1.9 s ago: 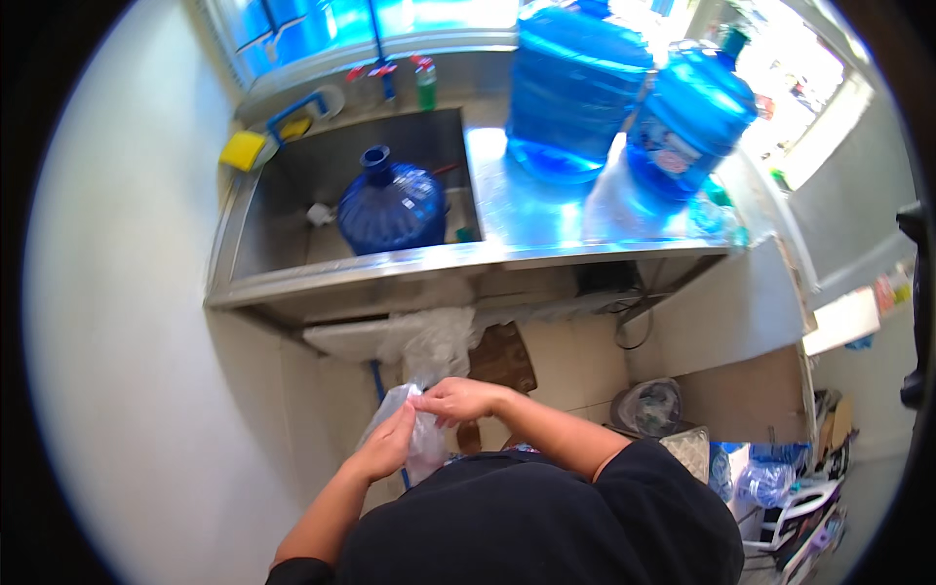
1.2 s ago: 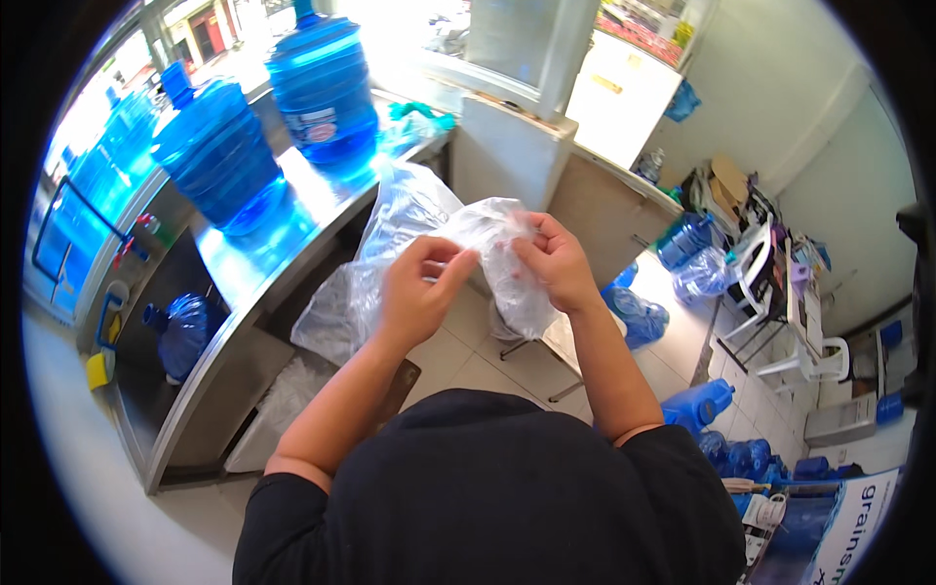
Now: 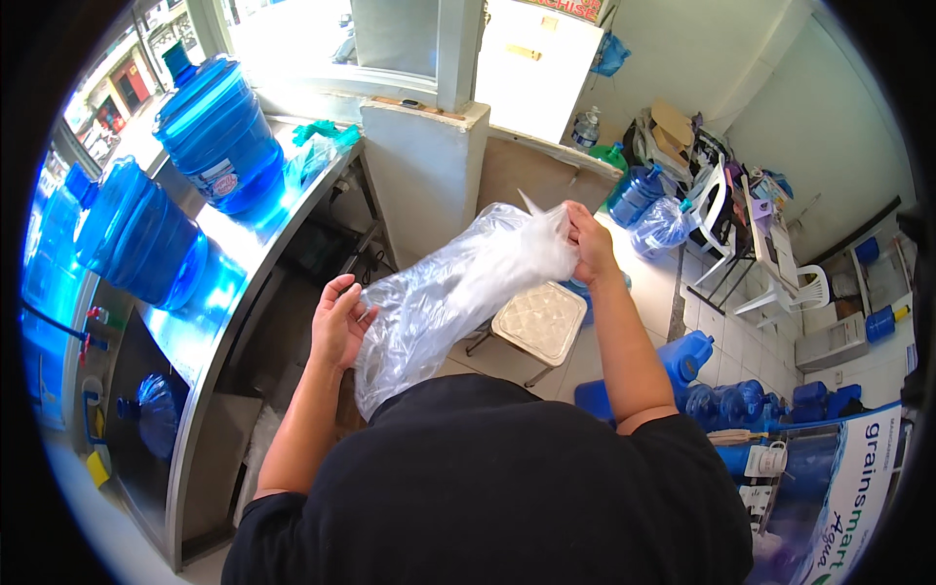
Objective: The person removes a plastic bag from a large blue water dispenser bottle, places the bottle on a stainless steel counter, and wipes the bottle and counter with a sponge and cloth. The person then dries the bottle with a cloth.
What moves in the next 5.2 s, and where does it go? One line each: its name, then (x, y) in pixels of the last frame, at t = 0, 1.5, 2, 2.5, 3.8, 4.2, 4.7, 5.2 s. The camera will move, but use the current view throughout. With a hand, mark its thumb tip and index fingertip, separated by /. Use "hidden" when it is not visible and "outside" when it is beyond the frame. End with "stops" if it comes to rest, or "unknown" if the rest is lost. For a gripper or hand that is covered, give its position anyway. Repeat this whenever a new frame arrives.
clear plastic bag: (456, 285) (406, 268) (429, 247) (450, 258) (435, 295) (449, 282) (493, 218) (440, 219)
left hand: (360, 282)/(359, 273) (366, 288)/(346, 263) (345, 287)/(323, 285) (389, 376)/(350, 326) (354, 262)/(366, 260) (327, 332)/(311, 302) (473, 181)/(462, 173) (435, 401)/(443, 344)
right hand: (570, 205)/(559, 206) (515, 235)/(508, 216) (590, 207)/(574, 207) (617, 238)/(603, 226) (487, 251)/(489, 254) (588, 175)/(572, 181) (574, 189)/(620, 160) (481, 167)/(498, 147)

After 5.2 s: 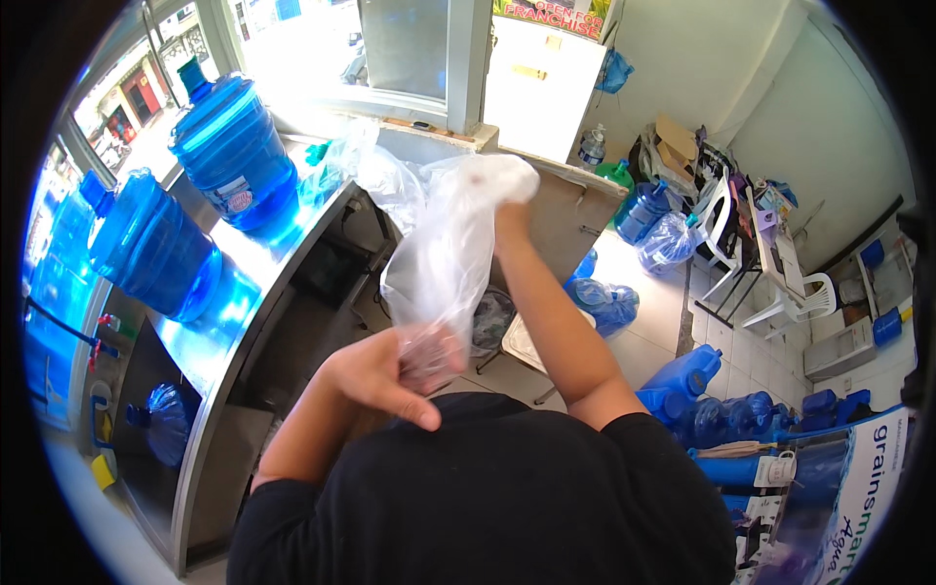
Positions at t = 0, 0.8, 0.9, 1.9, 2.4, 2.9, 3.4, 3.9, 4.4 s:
clear plastic bag: (439, 241) (727, 215) (719, 208) (518, 279) (499, 291) (506, 298) (504, 314) (475, 307) (435, 345)
left hand: (431, 406)/(439, 356) (516, 207)/(532, 182) (497, 258)/(512, 237) (390, 242)/(395, 245) (365, 284)/(366, 278) (367, 318)/(372, 317) (382, 360)/(384, 350) (328, 310)/(333, 295) (308, 298)/(308, 293)
right hand: (480, 191)/(495, 172) (721, 310)/(728, 301) (686, 351)/(693, 344) (630, 370)/(637, 331) (615, 337)/(633, 306) (627, 321)/(643, 294) (632, 315)/(651, 295) (603, 343)/(608, 304) (568, 360)/(570, 322)

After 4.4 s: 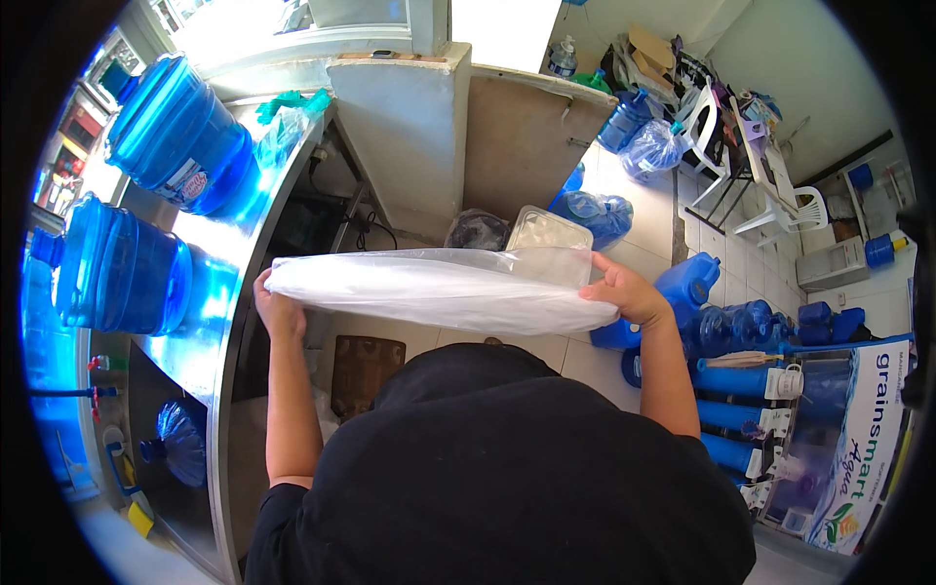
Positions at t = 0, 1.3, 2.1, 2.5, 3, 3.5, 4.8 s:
clear plastic bag: (439, 290) (548, 223) (549, 245) (552, 238) (549, 245) stops
left hand: (289, 267)/(288, 262) (475, 213)/(479, 192) (495, 261)/(492, 244) (517, 251)/(521, 231) (512, 250)/(510, 232) (507, 278)/(507, 268) (529, 288)/(527, 278)
right hand: (586, 286)/(579, 243) (600, 263)/(612, 241) (569, 279)/(572, 263) (574, 262)/(580, 252) (574, 269)/(582, 256) (561, 289)/(563, 277) (560, 289)/(560, 278)

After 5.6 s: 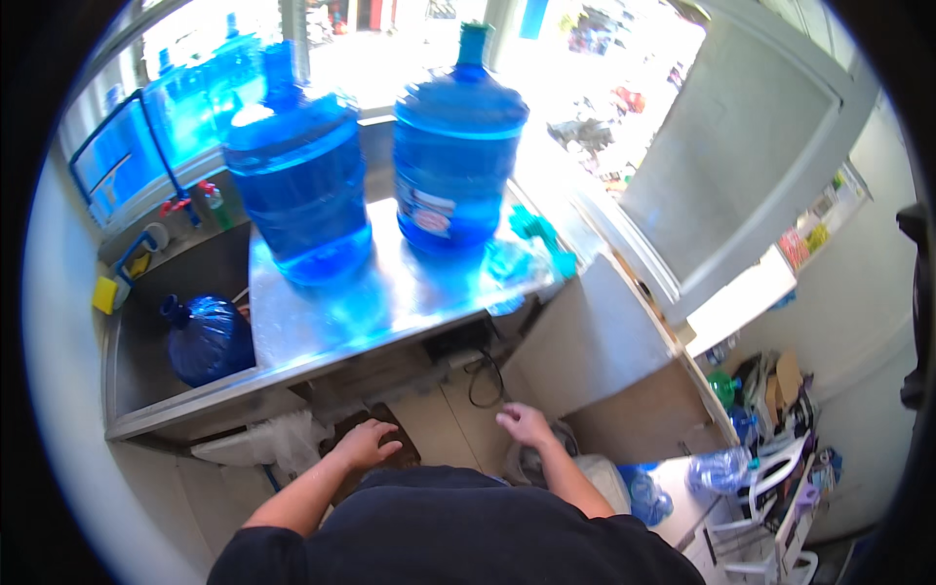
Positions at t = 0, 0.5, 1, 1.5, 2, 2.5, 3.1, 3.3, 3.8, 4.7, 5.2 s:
large blue water bottle with teal cap: (456, 158) (458, 156) (457, 154) (457, 225) (404, 252) (582, 467) (627, 547) (626, 538) (651, 505) stops
left hand: (399, 448)/(395, 429) (373, 391)/(363, 378) (393, 246)/(385, 246) (387, 222)/(415, 230) (423, 268)/(441, 291) (563, 430)/(562, 452) (609, 474)/(598, 490) (608, 470)/(600, 486) (596, 461)/(587, 457) (598, 458)/(589, 455) (551, 488)/(537, 482)
right hand: (500, 417)/(507, 408) (473, 40)/(510, 35) (467, 63)/(470, 56) (502, 169)/(506, 125) (544, 325)/(566, 272) (702, 489)/(721, 462) (695, 555)/(710, 549) (686, 536)/(703, 532) (671, 509)/(688, 511) (618, 533)/(615, 535) (597, 556)/(602, 556)

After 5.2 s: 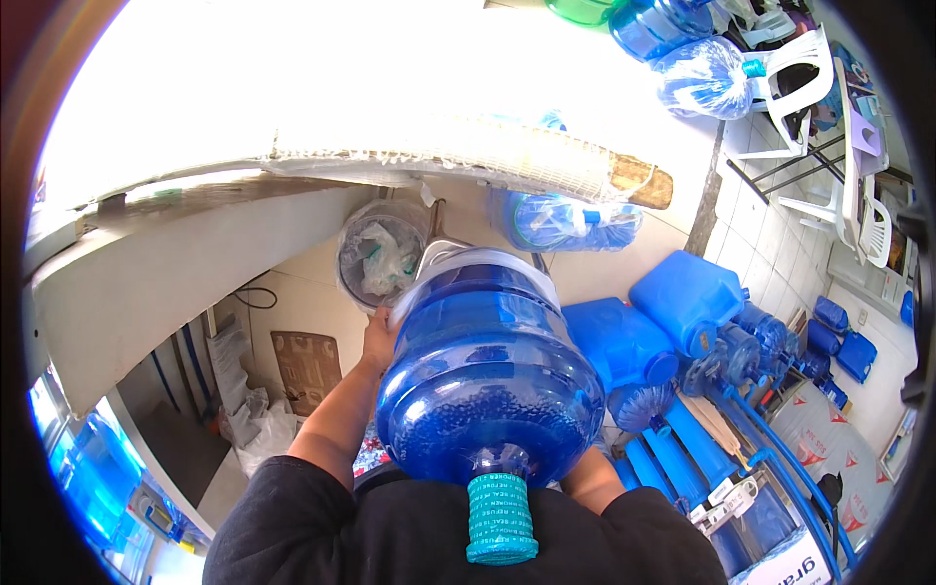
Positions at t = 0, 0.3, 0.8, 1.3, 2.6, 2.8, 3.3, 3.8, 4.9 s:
clear plastic bag: (475, 263) (476, 263) (482, 259) (475, 279) (489, 318) (483, 301) (483, 295) (485, 309) (485, 318)
left hand: (408, 322)/(395, 318) (402, 359)/(389, 355) (437, 379)/(433, 386) (346, 359)/(357, 367) (143, 412)/(158, 377) (161, 384)/(185, 331) (334, 396)/(257, 303) (462, 374)/(421, 267) (516, 320)/(542, 272)
right hand: (549, 359)/(561, 349) (548, 381)/(560, 370) (531, 370)/(541, 359) (587, 374)/(592, 369) (739, 437)/(735, 425) (730, 404)/(719, 413) (663, 360)/(661, 318) (610, 358)/(607, 310) (512, 405)/(528, 364)

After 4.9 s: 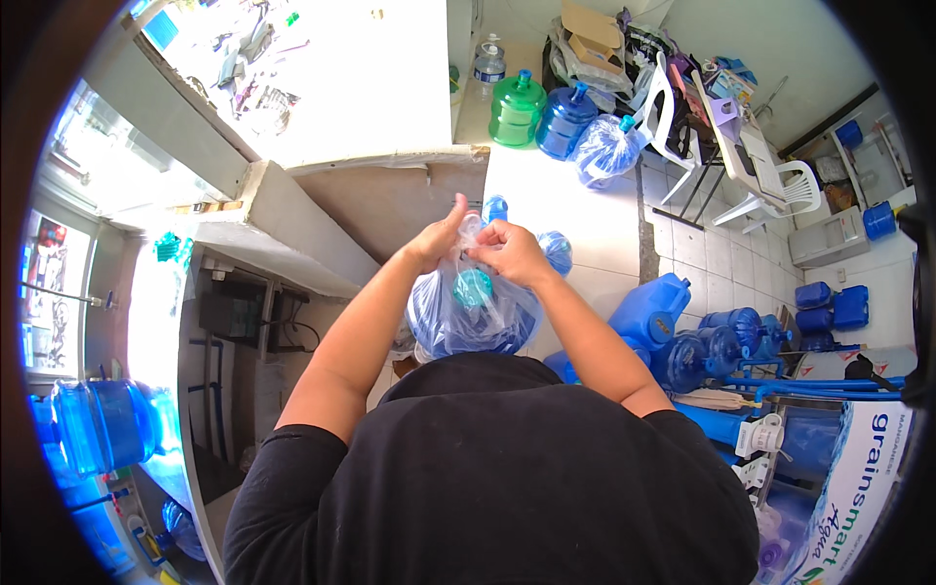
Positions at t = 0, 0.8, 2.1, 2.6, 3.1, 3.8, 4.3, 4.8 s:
left hand: (462, 208)/(480, 220) (456, 247)/(455, 243) (491, 269)/(484, 267) (454, 240)/(448, 240) (442, 233)/(456, 247) (462, 251)/(463, 247) (469, 255)/(471, 259) (460, 267)/(446, 232)
right hand: (471, 255)/(476, 242) (482, 244)/(473, 247) (481, 252)/(471, 253) (492, 241)/(483, 241) (522, 268)/(517, 274) (497, 267)/(496, 270) (473, 243)/(481, 244) (469, 262)/(472, 258)

